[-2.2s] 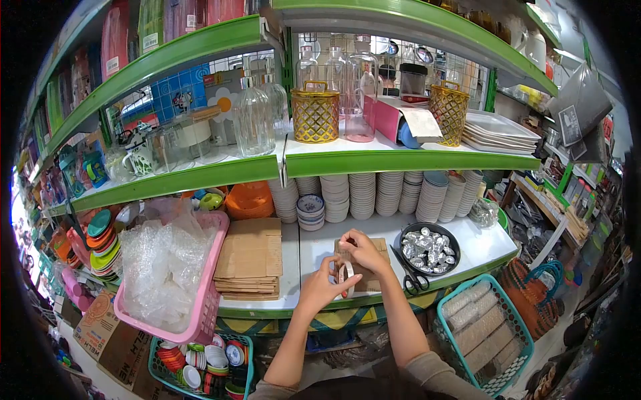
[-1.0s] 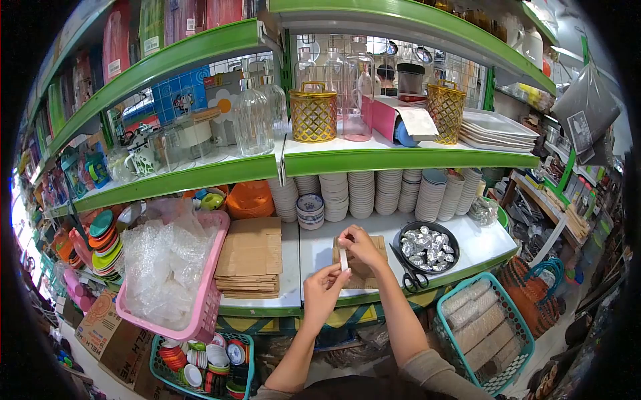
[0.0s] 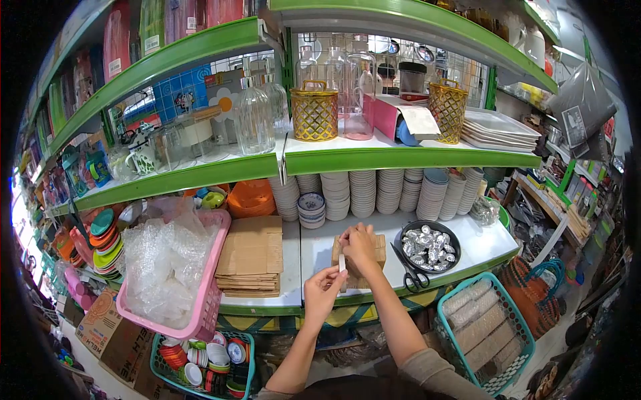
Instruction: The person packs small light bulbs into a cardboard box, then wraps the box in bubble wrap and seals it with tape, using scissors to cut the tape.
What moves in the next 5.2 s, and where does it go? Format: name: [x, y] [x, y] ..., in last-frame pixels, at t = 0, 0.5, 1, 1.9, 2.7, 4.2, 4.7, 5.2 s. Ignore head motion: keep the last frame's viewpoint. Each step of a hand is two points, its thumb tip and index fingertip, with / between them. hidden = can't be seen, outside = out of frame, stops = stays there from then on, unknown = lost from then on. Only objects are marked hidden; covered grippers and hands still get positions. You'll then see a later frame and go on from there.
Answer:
left hand: [344, 272]/[343, 267] [345, 274]/[344, 269] [345, 275]/[344, 269] [346, 276]/[345, 270] [347, 277]/[346, 271] [353, 283]/[337, 266] [349, 276]/[337, 263] [330, 268]/[331, 263]
right hand: [343, 241]/[347, 239] [342, 242]/[355, 233] [341, 243]/[354, 232] [341, 246]/[355, 233] [342, 249]/[354, 233] [352, 228]/[357, 226] [405, 272]/[412, 267] [410, 281]/[416, 272]

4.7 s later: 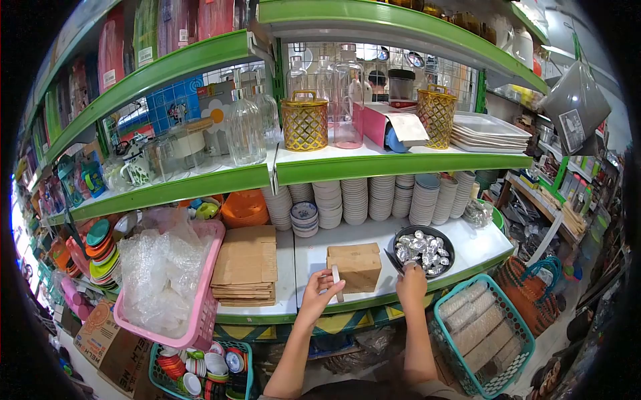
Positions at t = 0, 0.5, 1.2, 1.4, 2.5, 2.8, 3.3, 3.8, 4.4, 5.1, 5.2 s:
roll of clear tape: [337, 282] [327, 281] [325, 284] [327, 285] [326, 291] [328, 294] [311, 292] [302, 288] [306, 287] [297, 287] [297, 287]
black-handled scissors: [399, 268] [401, 273] [386, 268] [383, 274] [365, 274] [363, 272] [374, 263] [391, 270] [386, 275] [391, 279] [391, 279]
left hand: [342, 283]/[331, 270] [323, 276]/[325, 271] [322, 277]/[325, 276] [322, 279]/[325, 277] [328, 287]/[323, 278] [332, 295]/[324, 277] [327, 301]/[310, 275] [317, 295]/[292, 274] [316, 295]/[299, 277] [316, 277]/[320, 275] [315, 276]/[319, 275]
right hand: [399, 277]/[406, 272] [404, 286]/[411, 277] [404, 280]/[399, 265] [402, 282]/[396, 268] [385, 278]/[375, 268] [385, 276]/[376, 266] [391, 273]/[385, 259] [394, 283]/[398, 275] [392, 287]/[395, 277] [376, 272]/[372, 270] [375, 272]/[371, 270]

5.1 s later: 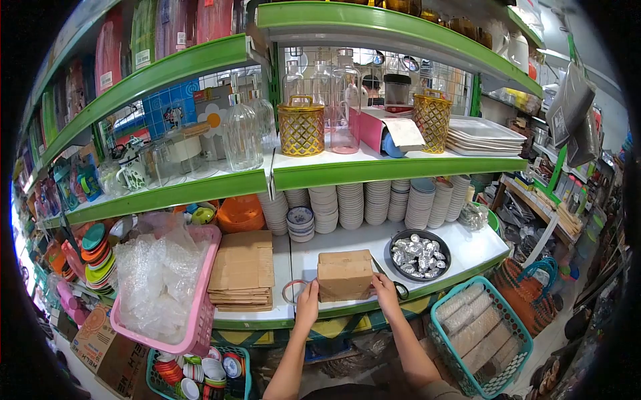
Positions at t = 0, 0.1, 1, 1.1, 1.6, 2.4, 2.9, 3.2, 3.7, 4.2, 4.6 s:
left hand: [313, 282]/[317, 280] [312, 281]/[316, 279] [314, 279]/[316, 272] [314, 279]/[315, 272] [317, 281]/[314, 271] [339, 293]/[323, 271] [313, 283]/[308, 282] [317, 282]/[313, 282] [319, 276]/[316, 260] [322, 279]/[323, 254] [327, 282]/[322, 259]
right hand: [373, 276]/[369, 274] [372, 276]/[368, 274] [378, 275]/[373, 269] [380, 274]/[373, 270] [374, 279]/[373, 274] [362, 288]/[371, 269] [380, 279]/[379, 281] [370, 280]/[374, 279] [368, 270]/[368, 256] [365, 270]/[356, 252] [359, 280]/[357, 254]

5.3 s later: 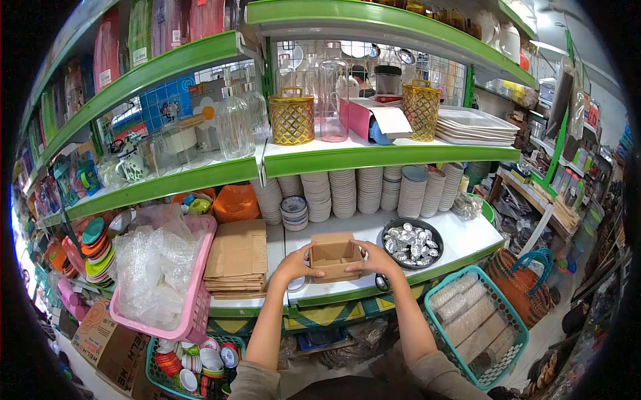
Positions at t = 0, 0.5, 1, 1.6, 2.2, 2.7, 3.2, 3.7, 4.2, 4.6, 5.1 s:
black divided sauce dishes: hidden hidden [234, 379] [234, 379] [234, 379] [234, 379] [224, 386] [224, 380] [215, 369] [229, 349] [276, 316]
left hand: [324, 278]/[314, 244] [328, 277]/[311, 247] [321, 301]/[312, 279] [264, 328]/[254, 312] [210, 370]/[204, 362] [209, 393]/[208, 392] [216, 396]/[214, 398] [210, 390]/[212, 396] [196, 379]/[198, 379] [207, 363]/[204, 358] [255, 329]/[249, 323]
right hand: [348, 271]/[351, 240] [348, 270]/[356, 246] [323, 296]/[323, 278] [264, 323]/[261, 309] [218, 364]/[215, 357] [216, 382]/[214, 378] [218, 391]/[218, 385] [217, 387]/[218, 379] [208, 371]/[208, 367] [224, 347]/[219, 334] [282, 312]/[282, 300]

